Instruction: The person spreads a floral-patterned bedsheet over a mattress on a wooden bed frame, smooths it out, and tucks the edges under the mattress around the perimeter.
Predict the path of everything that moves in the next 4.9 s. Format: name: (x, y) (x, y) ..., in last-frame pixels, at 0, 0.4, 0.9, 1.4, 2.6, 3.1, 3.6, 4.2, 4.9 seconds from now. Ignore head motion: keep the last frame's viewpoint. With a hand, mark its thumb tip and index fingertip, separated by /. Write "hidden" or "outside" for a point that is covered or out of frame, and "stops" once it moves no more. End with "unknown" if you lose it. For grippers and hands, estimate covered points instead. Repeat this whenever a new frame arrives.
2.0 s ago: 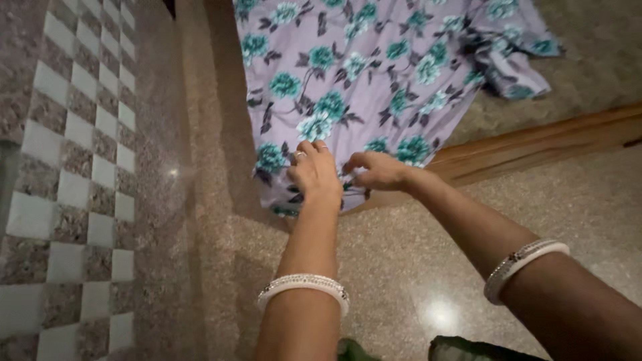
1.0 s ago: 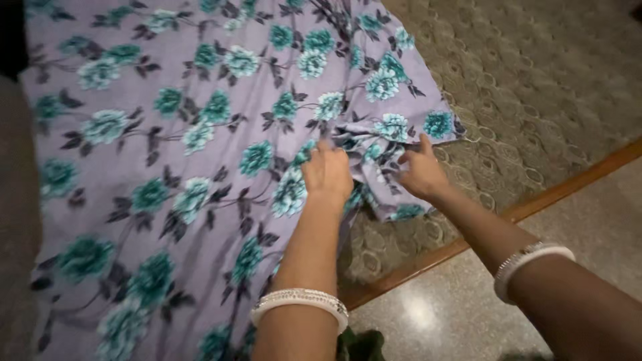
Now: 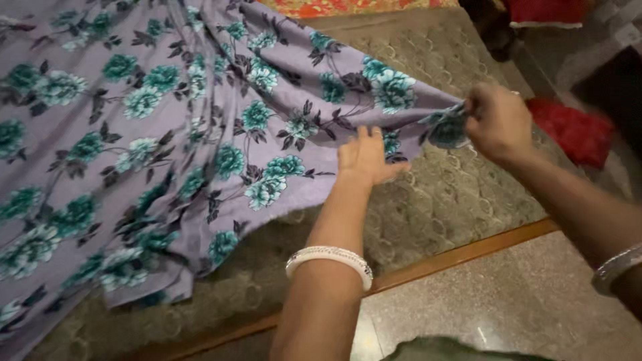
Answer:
lavender bedsheet with teal flowers: (171, 130) (177, 137) (203, 112) (216, 126) (189, 130) (197, 143) (213, 142) (97, 46) (97, 46)
left hand: (401, 170)/(371, 131) (408, 147)/(402, 138) (449, 124)/(437, 90) (416, 151)/(412, 147) (415, 147)/(414, 138) (340, 193)/(335, 190) (322, 196)/(319, 195) (349, 240)/(345, 220) (400, 140)/(396, 119)
right hand: (471, 112)/(470, 105) (447, 132)/(453, 136) (437, 122)/(439, 114) (514, 85)/(535, 72) (466, 148)/(472, 129) (366, 194)/(354, 180) (372, 200)/(364, 194) (403, 216)/(383, 197) (559, 114)/(526, 95)

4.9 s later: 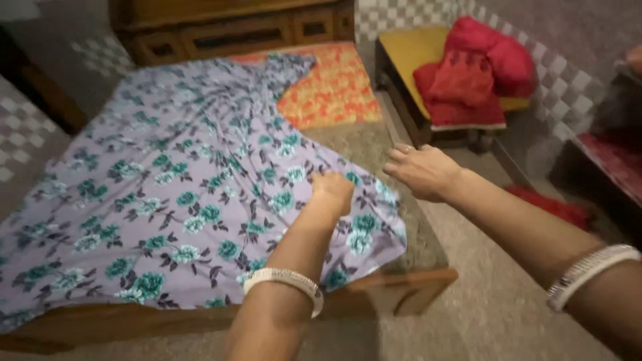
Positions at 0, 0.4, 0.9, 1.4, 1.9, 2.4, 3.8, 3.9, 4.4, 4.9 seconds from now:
lavender bedsheet with teal flowers: (186, 186) (186, 186) (186, 186) (186, 186) (186, 186) (186, 186) (186, 186) (186, 186) (186, 186) (248, 65)
left hand: (341, 202)/(342, 191) (350, 143)/(346, 133) (369, 92)/(365, 83) (355, 36)/(349, 29) (325, 1)/outside outside (267, 21)/(259, 22) (263, 23)/(255, 23) (262, 37)/(258, 41) (262, 47)/(256, 49)
right hand: (412, 177)/(391, 168) (436, 116)/(419, 110) (434, 78)/(419, 76) (401, 11)/(390, 10) outside outside (268, 16)/(264, 21) (268, 22)/(264, 26) (260, 52)/(257, 55) (258, 45)/(250, 45)

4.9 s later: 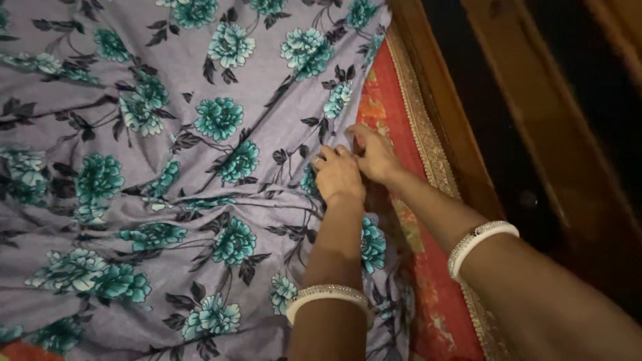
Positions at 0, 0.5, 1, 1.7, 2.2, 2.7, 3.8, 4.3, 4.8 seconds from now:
lavender bedsheet with teal flowers: (181, 170) (212, 158) (229, 154) (210, 138) (171, 121) (143, 159) (210, 134) (253, 131) (263, 125)
left hand: (351, 168)/(336, 152) (424, 179)/(420, 181) (410, 175)/(412, 158) (375, 163)/(382, 143) (271, 205)/(271, 199) (318, 224)/(318, 223) (427, 214)/(423, 214) (456, 243)/(450, 231) (454, 218)/(428, 207)
right hand: (349, 156)/(350, 130) (419, 158)/(419, 154) (426, 146)/(429, 140) (411, 148)/(406, 120) (323, 209)/(311, 186) (346, 185)/(355, 150) (448, 186)/(458, 181) (495, 229)/(516, 209) (447, 237)/(445, 240)

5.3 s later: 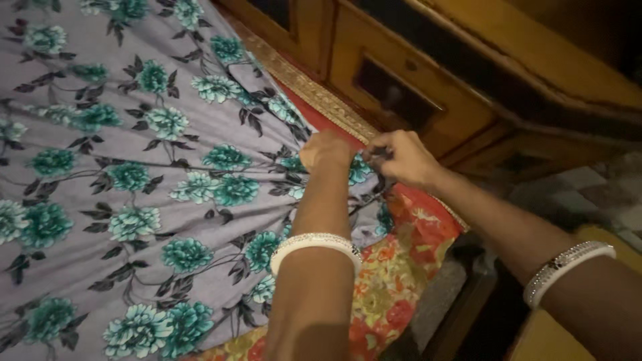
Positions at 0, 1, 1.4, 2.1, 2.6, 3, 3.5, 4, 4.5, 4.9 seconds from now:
lavender bedsheet with teal flowers: (155, 180) (123, 192) (125, 187) (163, 174) (213, 171) (234, 175) (239, 176) (245, 178) (249, 187) (251, 190)
left hand: (349, 142)/(334, 142) (323, 177)/(320, 152) (333, 196)/(331, 177) (436, 183)/(420, 180) (531, 194)/(499, 193) (547, 178)/(541, 185) (438, 198)/(439, 181) (429, 210)/(435, 187) (423, 180)/(432, 164) (428, 157)/(431, 156)
right hand: (378, 161)/(368, 151) (345, 205)/(321, 155) (361, 175)/(391, 154) (445, 159)/(405, 159) (541, 163)/(541, 153) (553, 176)/(564, 163) (469, 199)/(480, 166) (446, 207)/(460, 179) (458, 196)/(471, 185) (477, 181)/(479, 178)

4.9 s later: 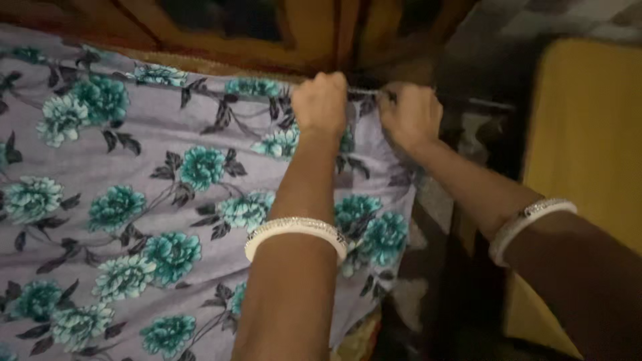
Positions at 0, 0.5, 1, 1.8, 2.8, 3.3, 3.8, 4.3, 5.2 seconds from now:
lavender bedsheet with teal flowers: (171, 201) (165, 211) (168, 207) (170, 199) (152, 240) (153, 236) (142, 243) (130, 242) (130, 249)
left hand: (335, 93)/(337, 91) (337, 122)/(344, 103) (338, 120)/(343, 115) (352, 113)/(345, 111) (271, 110)/(263, 93) (289, 126)/(288, 108) (220, 118)/(217, 106) (213, 125)/(211, 117) (187, 113)/(174, 90)
right hand: (384, 95)/(387, 91) (362, 136)/(359, 117) (354, 149)/(363, 124) (353, 137)/(362, 117) (283, 143)/(265, 106) (287, 158)/(293, 118) (246, 150)/(209, 112) (242, 161)/(208, 120) (218, 128)/(181, 111)

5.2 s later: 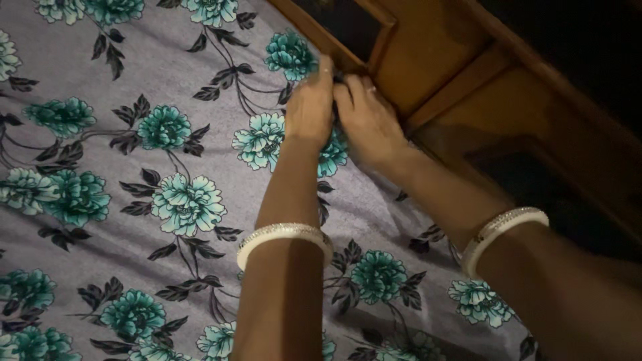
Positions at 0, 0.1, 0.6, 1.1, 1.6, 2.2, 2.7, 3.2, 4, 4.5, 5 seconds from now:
lavender bedsheet with teal flowers: (196, 191) (196, 192) (193, 197) (187, 197) (132, 178) (138, 166) (135, 197) (149, 246) (124, 314) (151, 305) (170, 328)
left hand: (323, 89)/(326, 61) (329, 91)/(334, 70) (343, 104)/(341, 99) (345, 134)/(347, 124) (256, 115)/(236, 35) (263, 80)/(261, 64) (251, 103)/(243, 52) (234, 154)/(205, 121) (196, 253)/(162, 222) (203, 242)/(203, 232) (269, 320)/(260, 300)
right hand: (356, 125)/(335, 90) (353, 128)/(335, 84) (325, 149)/(337, 108) (346, 169)/(354, 141) (269, 114)/(256, 47) (268, 114)/(265, 85) (262, 113)/(272, 56) (241, 138)/(240, 97) (191, 249)/(172, 217) (226, 244)/(227, 235) (275, 318)/(287, 298)

